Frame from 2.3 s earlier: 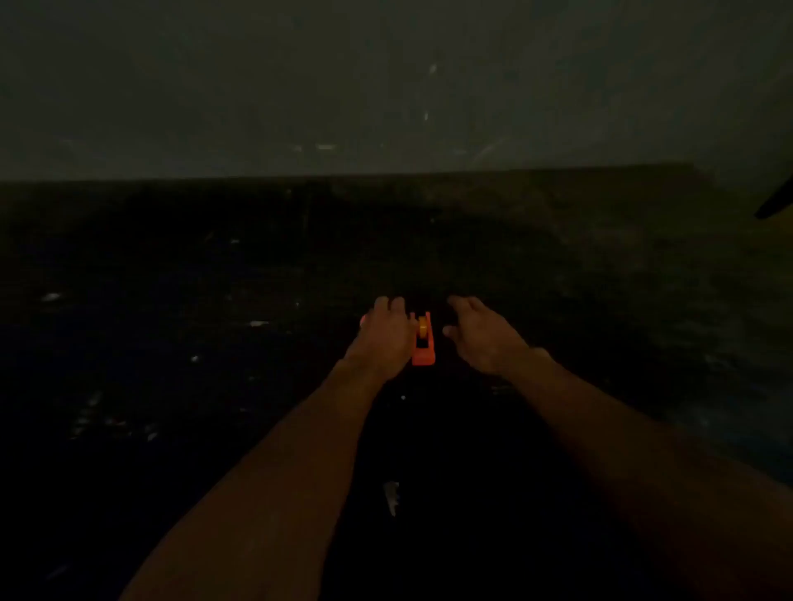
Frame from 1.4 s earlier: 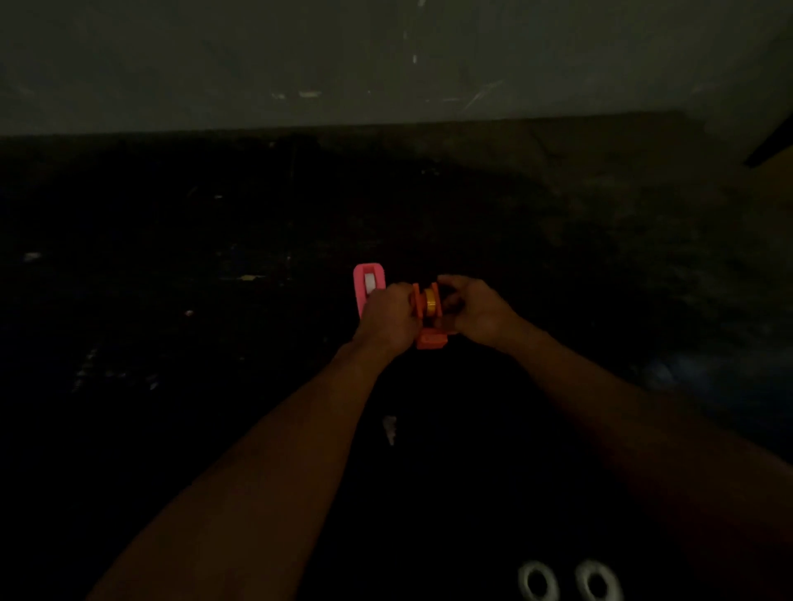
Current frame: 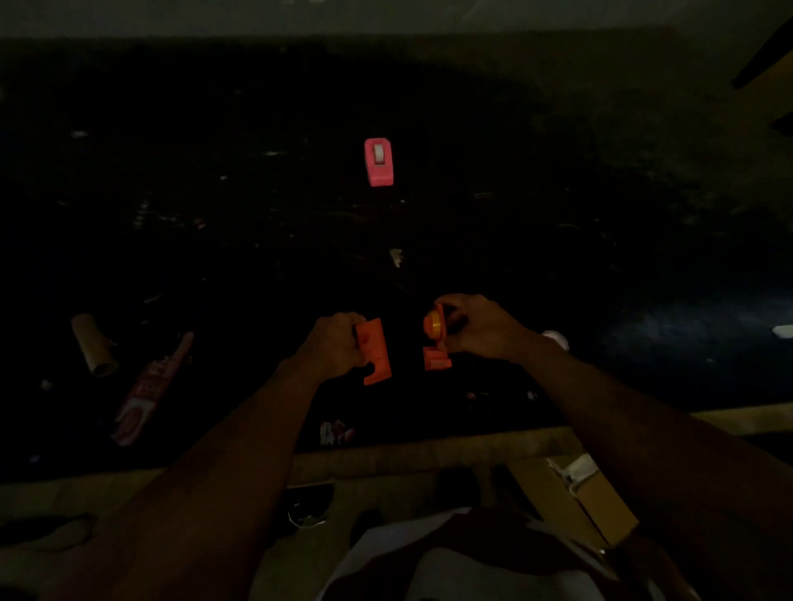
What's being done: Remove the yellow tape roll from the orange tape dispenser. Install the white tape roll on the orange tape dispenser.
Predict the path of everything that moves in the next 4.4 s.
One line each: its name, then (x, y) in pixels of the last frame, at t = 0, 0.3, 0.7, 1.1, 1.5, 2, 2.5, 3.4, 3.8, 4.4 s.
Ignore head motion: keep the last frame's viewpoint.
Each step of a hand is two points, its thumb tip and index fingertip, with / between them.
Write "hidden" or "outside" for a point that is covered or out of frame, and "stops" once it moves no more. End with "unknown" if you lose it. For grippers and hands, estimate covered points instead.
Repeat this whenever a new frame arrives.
yellow tape roll: (431, 325) (431, 327) (431, 328) (427, 324) (407, 301) (438, 288) (462, 294) (511, 342) (502, 343) (502, 343)
white tape roll: (507, 344) (507, 344) (507, 344) (507, 344) (507, 344) (507, 344) (507, 344) (558, 297) (489, 277) (409, 286)
left hand: (365, 361)/(366, 334) (365, 331)/(358, 289) (438, 332)/(428, 320) (433, 335)/(424, 319) (415, 305)/(399, 296) (447, 294)/(437, 279) (470, 302)/(462, 284) (510, 347)/(502, 323) (451, 274)/(461, 267) (406, 278)/(402, 270)
right hand: (443, 349)/(432, 307) (442, 351)/(432, 318) (442, 348)/(436, 328) (441, 351)/(437, 331) (438, 353)/(432, 323) (509, 337)/(496, 300) (515, 351)/(494, 325) (550, 304)/(552, 278) (491, 294)/(488, 263) (414, 296)/(403, 272)

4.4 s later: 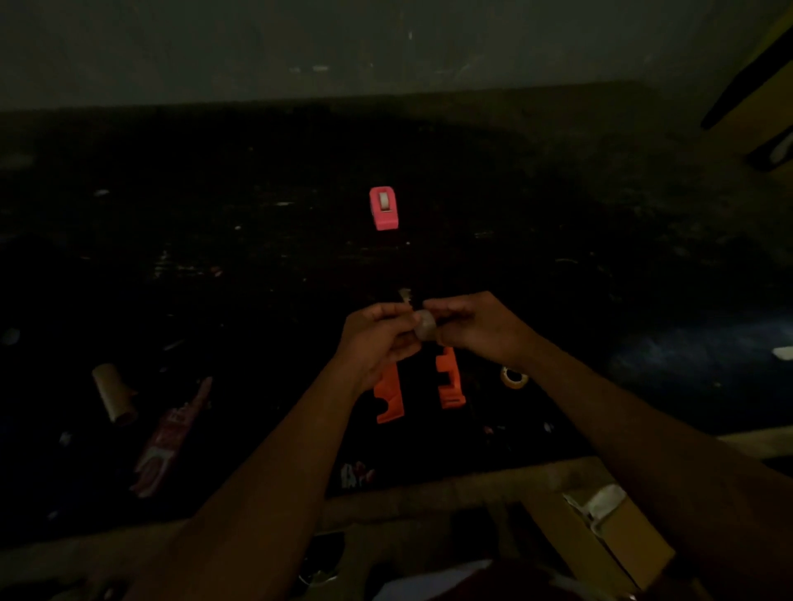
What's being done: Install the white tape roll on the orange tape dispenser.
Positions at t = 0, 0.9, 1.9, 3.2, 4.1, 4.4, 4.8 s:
orange tape dispenser body: (450, 378) (450, 378) (429, 324) (420, 323) (438, 325) (442, 328) (446, 334)
orange dispenser side plate: (389, 393) (389, 393) (389, 393) (389, 393) (389, 393) (389, 393) (394, 351)
white tape roll: (424, 325) (425, 326) (407, 317) (408, 311) (432, 308) (436, 310) (440, 316)
left hand: (421, 317)/(416, 309) (425, 318)/(428, 317) (401, 310)/(413, 308) (405, 296)/(414, 296) (407, 316)/(418, 296) (403, 349)/(373, 331) (399, 362)/(383, 353)
right hand: (430, 333)/(418, 312) (448, 333)/(444, 310) (430, 334)/(429, 293) (424, 330)/(422, 297) (437, 335)/(436, 290) (439, 336)/(439, 294) (446, 342)/(443, 297)

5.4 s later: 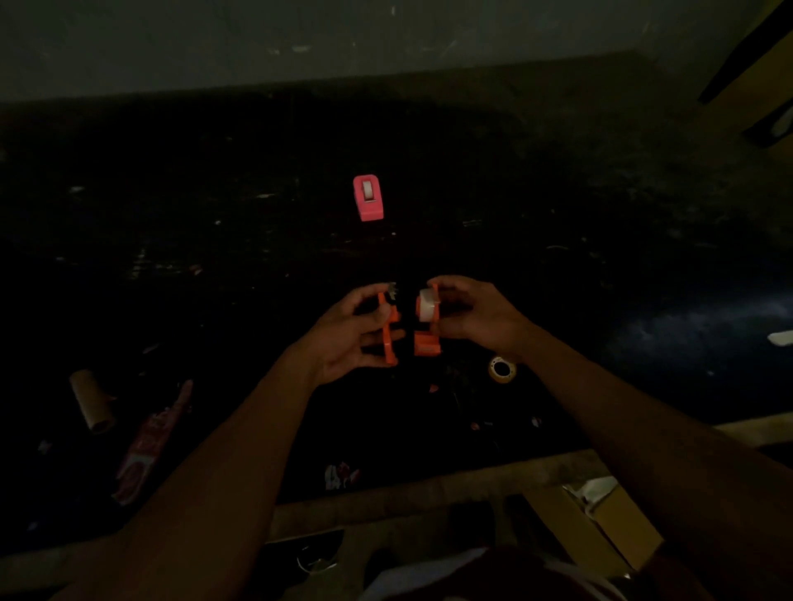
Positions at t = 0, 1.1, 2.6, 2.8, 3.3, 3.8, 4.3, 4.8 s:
orange tape dispenser body: (431, 325) (424, 332) (406, 323) (397, 317) (402, 294) (408, 295) (399, 297) (390, 305)
orange dispenser side plate: (388, 327) (391, 331) (384, 322) (377, 313) (381, 290) (388, 290) (379, 294) (369, 298)
white tape roll: (425, 305) (413, 315) (397, 304) (391, 295) (397, 272) (403, 272) (394, 275) (386, 284)
left hand: (392, 310)/(394, 290) (392, 322)/(403, 295) (389, 308)/(382, 280) (384, 298)/(381, 280) (390, 310)/(386, 258) (394, 309)/(395, 258) (386, 313)/(387, 261) (381, 319)/(382, 271)
right hand: (434, 333)/(425, 284) (427, 342)/(409, 293) (409, 331)/(400, 281) (406, 325)/(410, 283) (404, 304)/(398, 266) (413, 306)/(408, 267) (405, 308)/(400, 270) (394, 315)/(396, 277)

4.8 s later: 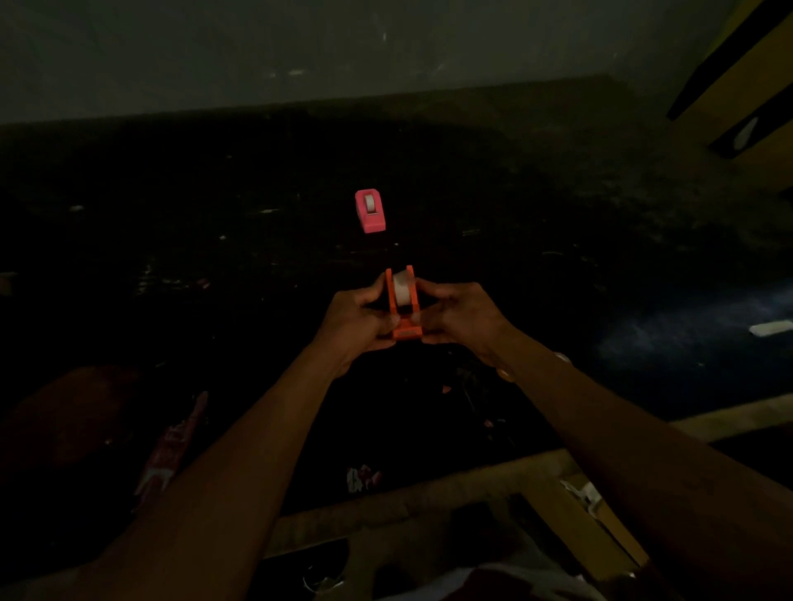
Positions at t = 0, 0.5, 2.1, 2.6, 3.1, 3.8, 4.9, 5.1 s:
orange tape dispenser body: (406, 309) (433, 274) (416, 193) (414, 198) stops
orange dispenser side plate: (392, 301) (423, 263) hidden (405, 186) (406, 188) stops
white tape roll: (401, 289) (427, 259) (411, 185) (410, 189) (410, 189) (409, 187) (410, 193) (410, 194)
left hand: (398, 323)/(397, 277) (442, 286)/(427, 250) (406, 183)/(405, 183) (410, 202)/(407, 195) (410, 199)/(406, 191) (409, 203)/(404, 195) (411, 210)/(398, 185) (409, 209)/(398, 185)
right hand: (411, 318)/(410, 282) (442, 284)/(430, 256) (416, 209)/(405, 189) (418, 204)/(413, 180) (414, 181)/(407, 183) (413, 187)/(411, 190) (418, 211)/(420, 222) (418, 214)/(417, 221)

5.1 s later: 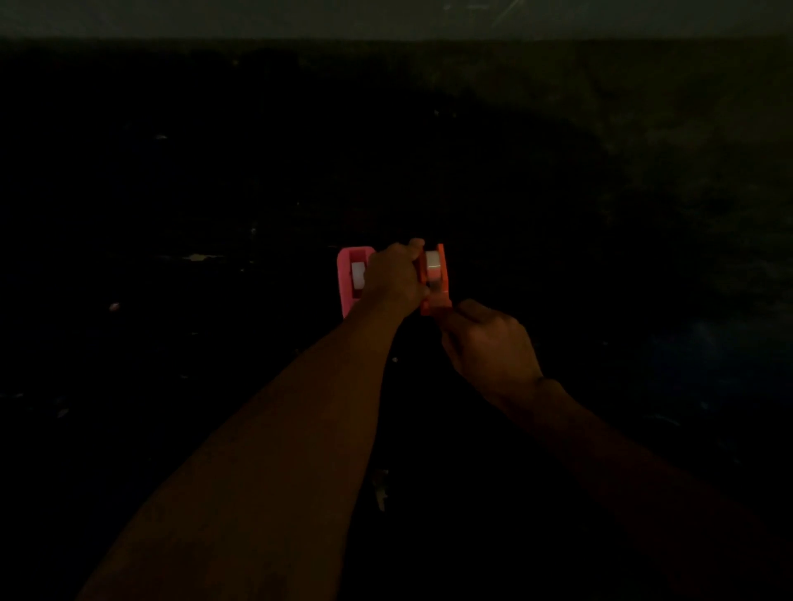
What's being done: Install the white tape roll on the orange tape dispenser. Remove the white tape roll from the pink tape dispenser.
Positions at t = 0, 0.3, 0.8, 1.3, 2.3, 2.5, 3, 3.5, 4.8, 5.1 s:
white tape roll: (358, 275) (358, 275) (358, 275) (358, 275) (358, 275) (358, 275) (358, 275) (360, 274) outside outside
pink tape dispenser: (353, 281) (353, 281) (353, 281) (353, 281) (353, 281) (353, 281) (353, 281) (360, 289) outside outside
left hand: (427, 289)/(415, 237) (433, 291)/(416, 236) (435, 288)/(416, 238) (435, 286)/(417, 237) (436, 287)/(416, 229) (427, 280)/(414, 226) (333, 227)/(342, 203) (347, 281)/(351, 272) outside outside
right hand: (440, 330)/(437, 324) (445, 335)/(448, 336) (445, 316)/(445, 297) (435, 305)/(448, 294) (435, 313)/(429, 285) (434, 313)/(431, 285) (464, 266)/(470, 229) (384, 290)/(383, 292) outside outside

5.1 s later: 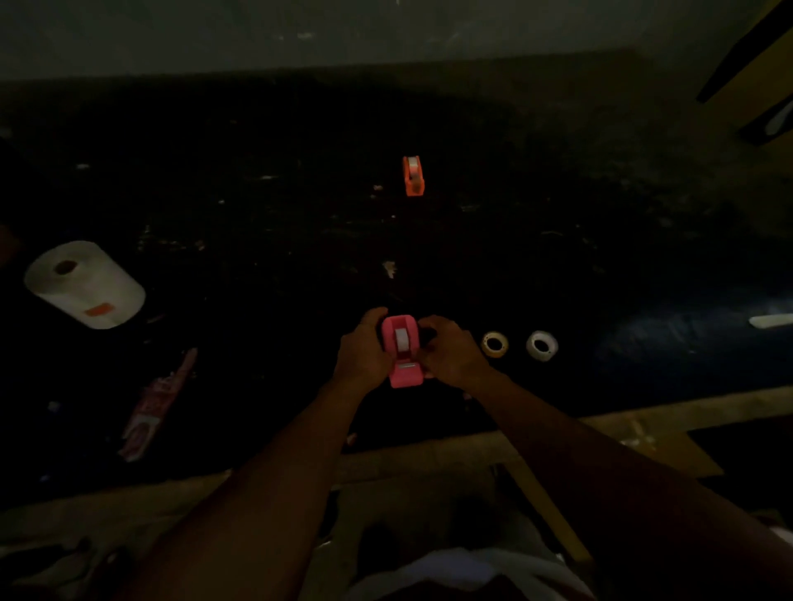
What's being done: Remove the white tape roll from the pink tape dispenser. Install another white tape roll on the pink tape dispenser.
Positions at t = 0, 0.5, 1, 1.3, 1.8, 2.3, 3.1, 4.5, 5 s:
white tape roll: (541, 346) (541, 346) (541, 346) (541, 346) (541, 346) (541, 346) (541, 346) (462, 307) (424, 311)
white tape roll: (401, 340) (401, 343) (419, 327) (431, 329) (450, 304) (463, 311) (456, 348) stops
left hand: (399, 347)/(383, 318) (399, 339)/(392, 318) (400, 346)/(397, 321) (380, 331)/(376, 298) (454, 306)/(452, 302) (442, 310)/(440, 298) (434, 308)/(435, 300) (449, 312)/(446, 304) (414, 315)/(417, 307)
right hand: (408, 350)/(413, 329) (393, 355)/(392, 328) (421, 337)/(420, 326) (435, 343)/(431, 320) (452, 318)/(441, 297) (460, 314)/(455, 295) (454, 353)/(459, 337) (468, 325)/(463, 294) (422, 320)/(419, 295)

